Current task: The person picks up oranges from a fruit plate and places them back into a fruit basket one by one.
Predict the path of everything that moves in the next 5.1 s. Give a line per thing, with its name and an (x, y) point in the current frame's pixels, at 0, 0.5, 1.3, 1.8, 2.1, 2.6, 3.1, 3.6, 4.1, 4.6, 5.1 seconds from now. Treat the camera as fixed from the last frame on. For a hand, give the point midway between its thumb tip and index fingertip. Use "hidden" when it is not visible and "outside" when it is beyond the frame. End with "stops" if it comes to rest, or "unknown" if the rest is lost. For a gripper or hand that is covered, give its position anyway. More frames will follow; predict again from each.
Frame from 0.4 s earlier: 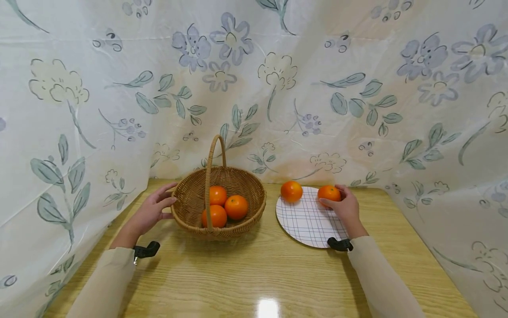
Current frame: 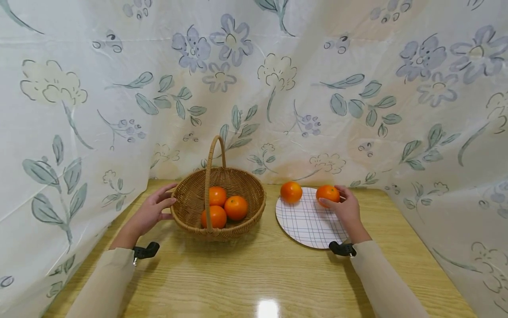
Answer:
orange: (328, 196) (325, 197) (309, 195) (300, 191) (291, 189) (277, 184) (264, 179) (250, 172) (238, 169) (231, 169) (230, 178)
right hand: (331, 192) (329, 193) (312, 191) (301, 188) (293, 185) (278, 179) (265, 174) (251, 167) (238, 165) (231, 166) (229, 174)

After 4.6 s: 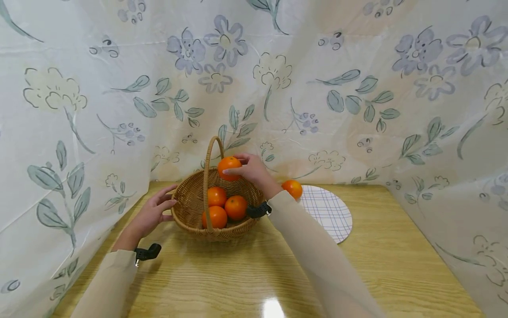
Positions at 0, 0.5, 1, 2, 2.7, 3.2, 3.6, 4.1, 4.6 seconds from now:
orange: (229, 169) (228, 178) (230, 182) (234, 186) stops
right hand: (229, 165) (228, 173) (229, 178) (234, 173) (264, 166) (287, 171) (295, 179) (293, 185) (293, 187)

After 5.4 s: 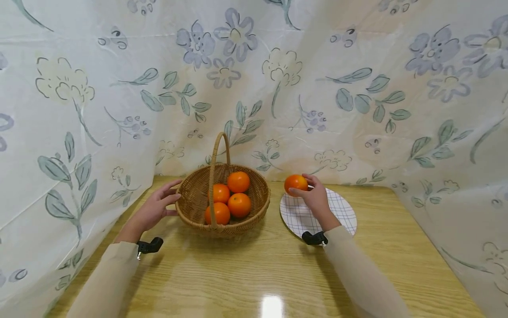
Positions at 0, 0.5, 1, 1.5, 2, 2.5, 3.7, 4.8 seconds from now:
orange: (296, 185) (291, 179) (279, 176) (259, 172) (237, 167) (226, 167) (203, 182) (200, 194)
right hand: (298, 181) (296, 175) (282, 171) (262, 167) (240, 162) (227, 162) (207, 178) (202, 188)

